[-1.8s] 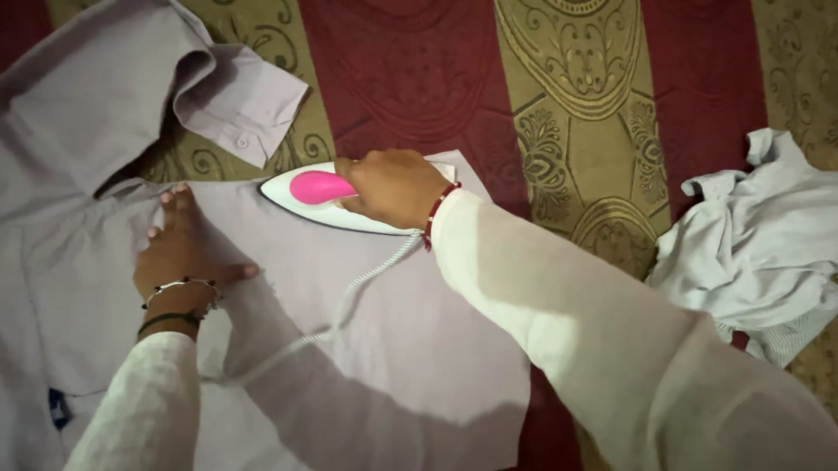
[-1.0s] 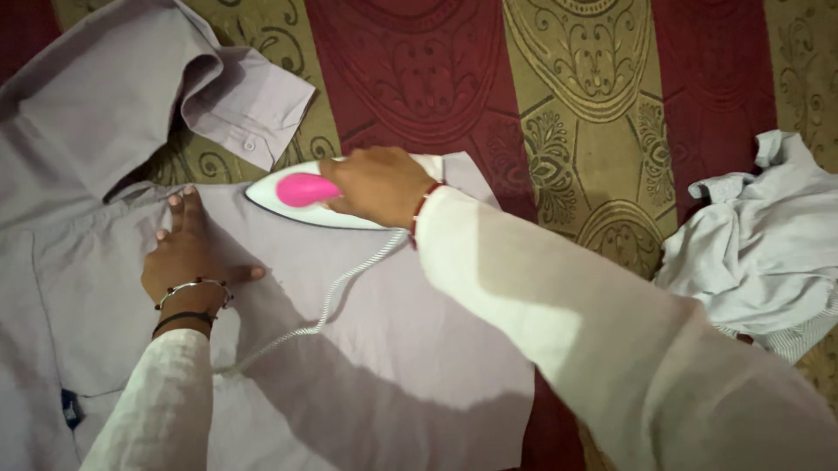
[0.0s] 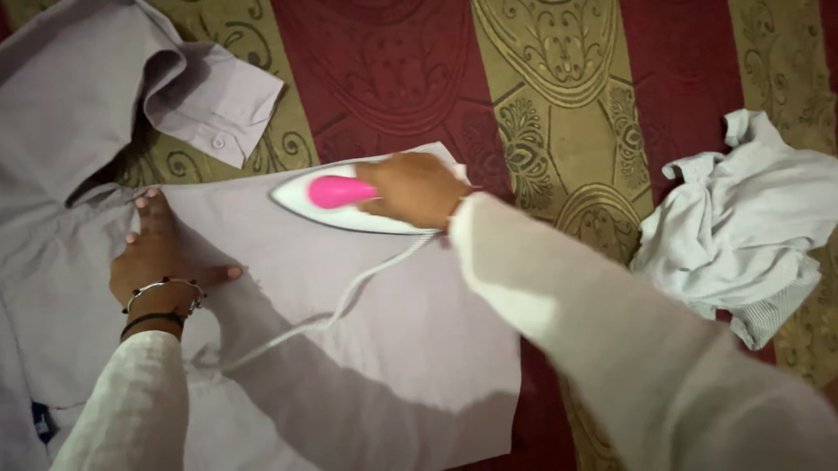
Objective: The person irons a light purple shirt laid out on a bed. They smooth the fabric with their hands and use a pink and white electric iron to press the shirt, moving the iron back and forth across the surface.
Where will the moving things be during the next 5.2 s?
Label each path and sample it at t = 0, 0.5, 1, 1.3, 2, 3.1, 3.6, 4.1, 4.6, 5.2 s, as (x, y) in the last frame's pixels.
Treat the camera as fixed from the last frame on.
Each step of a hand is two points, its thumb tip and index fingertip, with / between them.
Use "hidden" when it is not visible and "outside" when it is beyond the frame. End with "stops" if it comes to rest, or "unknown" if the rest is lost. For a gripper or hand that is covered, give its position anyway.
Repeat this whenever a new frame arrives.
pink and white electric iron: (367, 198) (327, 200) (385, 219) (285, 247) (355, 259) (308, 315) (392, 324) (416, 346) (334, 364) (415, 363)
left hand: (237, 278)/(144, 185) (236, 272)/(140, 176) (201, 338)/(158, 243) (193, 343)/(156, 239) (188, 344)/(156, 244) (178, 375)/(154, 334) (221, 396)/(183, 320) (219, 400)/(176, 324) (219, 401)/(174, 322) (240, 411)/(189, 327)
right hand: (361, 209)/(360, 183) (307, 219)/(320, 192) (378, 234)/(385, 205) (272, 266)/(279, 239) (348, 280)/(359, 253) (295, 339)/(315, 315) (385, 350)/(398, 322) (413, 376)/(433, 346) (321, 399)/(347, 368) (410, 383)/(419, 368)

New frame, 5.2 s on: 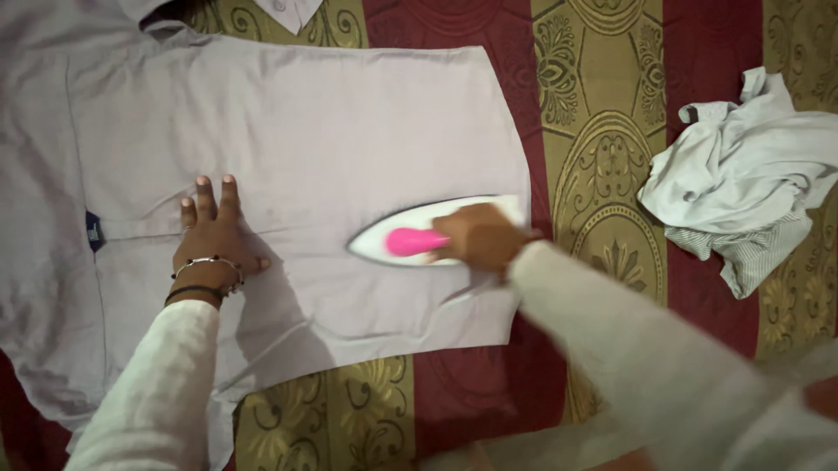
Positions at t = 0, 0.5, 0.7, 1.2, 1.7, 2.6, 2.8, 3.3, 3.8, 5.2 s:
pink and white electric iron: (437, 235) (488, 257) (461, 266) (456, 288) (390, 305) (438, 327) (474, 323) (431, 333) (453, 334) (135, 350)
left hand: (264, 265)/(226, 176) (284, 326)/(283, 247) (287, 339)/(280, 251) (297, 368)/(244, 284) (302, 385)/(261, 312) (299, 392)/(279, 334) (300, 390)/(278, 338) (253, 408)/(285, 342) (240, 398)/(248, 367) (131, 456)/(125, 457)
right hand: (431, 252)/(440, 243) (481, 273)/(497, 258) (454, 286)/(473, 273) (454, 305)/(469, 297) (380, 321)/(400, 306) (434, 344)/(449, 331) (479, 335)/(485, 324) (432, 344)/(440, 332) (456, 356)/(469, 331) (114, 374)/(157, 337)

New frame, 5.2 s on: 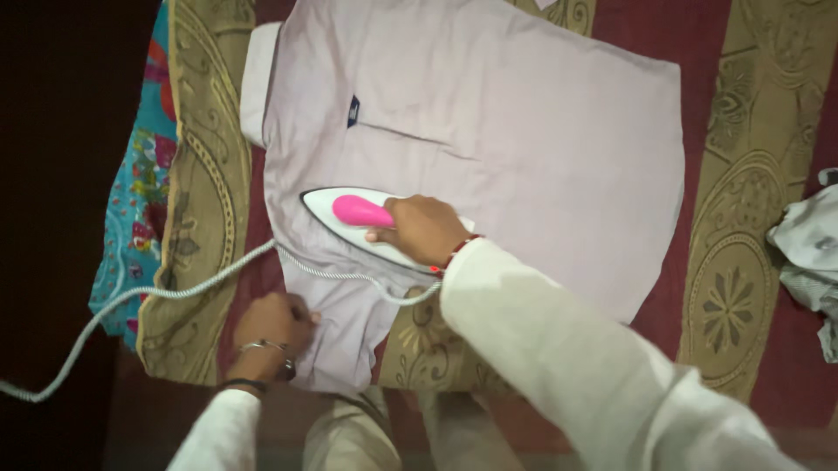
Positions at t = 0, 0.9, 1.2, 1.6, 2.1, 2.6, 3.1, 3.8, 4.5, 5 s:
pink and white electric iron: (382, 226) (434, 244) (420, 231) (387, 225) (345, 181) (328, 185) (332, 178) (350, 193) (335, 186) (327, 181)
left hand: (316, 319)/(305, 319) (304, 306)/(302, 309) (290, 291)/(273, 299) (284, 262)/(277, 265) (292, 273)/(288, 284) (286, 242)/(274, 253) (270, 245)/(272, 264) (281, 254)/(279, 256) (262, 223)/(251, 225) (260, 223)/(254, 228)
right hand: (367, 238)/(395, 224) (428, 257)/(452, 244) (409, 243)/(434, 230) (372, 239)/(397, 223) (333, 182)/(365, 185) (312, 186)/(345, 178) (318, 180)/(348, 171) (345, 203)/(369, 187) (330, 200)/(361, 183) (324, 195)/(355, 176)

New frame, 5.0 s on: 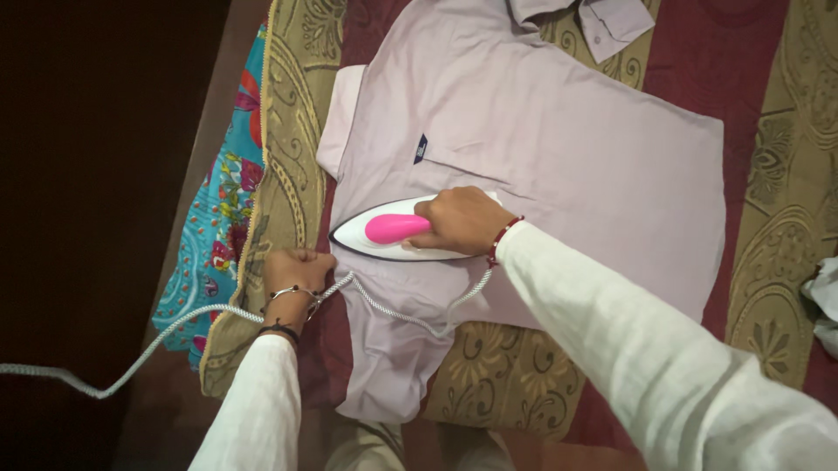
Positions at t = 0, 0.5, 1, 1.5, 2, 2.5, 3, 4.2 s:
pink and white electric iron: (411, 230) (412, 229) (417, 218) (415, 236) (420, 250) (418, 252) (462, 292) (462, 205)
left hand: (331, 259)/(323, 263) (331, 260)/(325, 264) (331, 260)/(323, 263) (329, 258)/(323, 259) (346, 268)/(329, 271) (341, 272)/(334, 280) (340, 282)/(326, 288) (391, 181)/(416, 143)
right hand: (410, 245)/(435, 227) (410, 244)/(432, 227) (408, 224)/(432, 216) (406, 249)/(431, 233) (408, 267)/(432, 254) (408, 271)/(431, 257) (453, 307)/(478, 299) (461, 199)/(472, 217)

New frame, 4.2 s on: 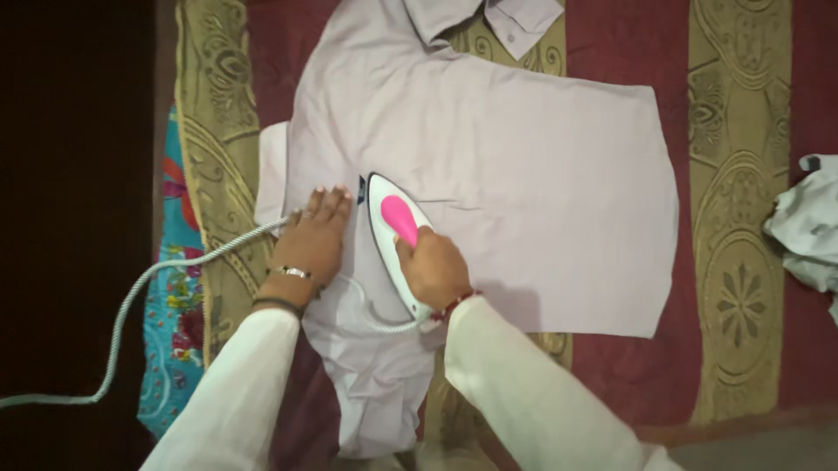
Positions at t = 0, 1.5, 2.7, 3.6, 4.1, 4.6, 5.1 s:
pink and white electric iron: (403, 241) (431, 182) (482, 222) (512, 156) (514, 137) (510, 142) (505, 130)
left hand: (332, 236)/(346, 194) (307, 213)/(301, 164) (316, 224)/(300, 169) (408, 219)/(422, 156) (434, 163)/(447, 103) (421, 145)/(427, 64) (423, 145)/(431, 63)
right hand: (399, 237)/(417, 249) (434, 169)/(442, 183) (486, 209)/(492, 225) (516, 143)/(523, 161) (516, 125)/(525, 141) (513, 133)/(524, 149) (507, 123)/(514, 139)

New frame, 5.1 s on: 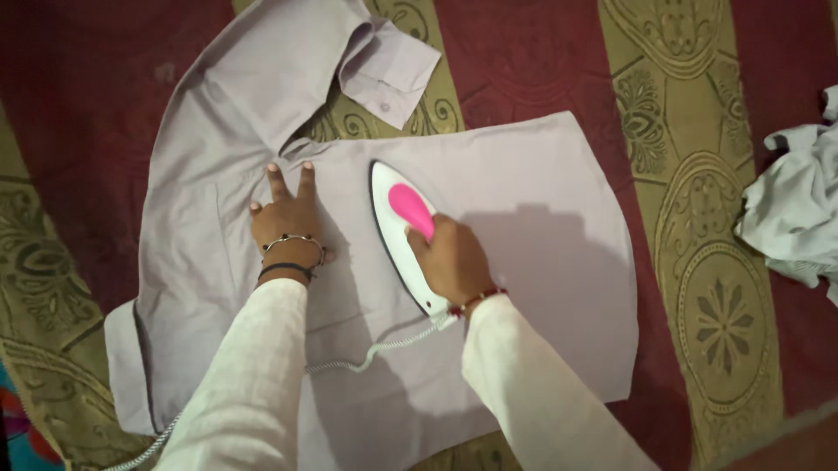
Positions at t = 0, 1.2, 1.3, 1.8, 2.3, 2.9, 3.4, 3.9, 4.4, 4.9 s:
pink and white electric iron: (411, 235) (454, 264) (454, 238) (491, 238) (513, 251) (531, 237) (550, 210) (566, 193) (605, 261) (483, 366)
left hand: (326, 262)/(306, 161) (375, 259)/(374, 209) (376, 260)/(379, 205) (360, 244)/(379, 204) (410, 248)/(403, 189) (434, 258)/(422, 192) (431, 255)/(418, 188) (430, 257)/(419, 188) (417, 325)/(405, 270) (376, 373)/(345, 318)
right hand: (409, 231)/(426, 238) (452, 259)/(463, 263) (451, 229)/(459, 236) (484, 235)/(491, 239) (509, 247)/(517, 254) (530, 223)/(534, 231) (553, 199)/(558, 205) (571, 177)/(581, 185) (613, 245)/(623, 253) (487, 360)/(493, 355)

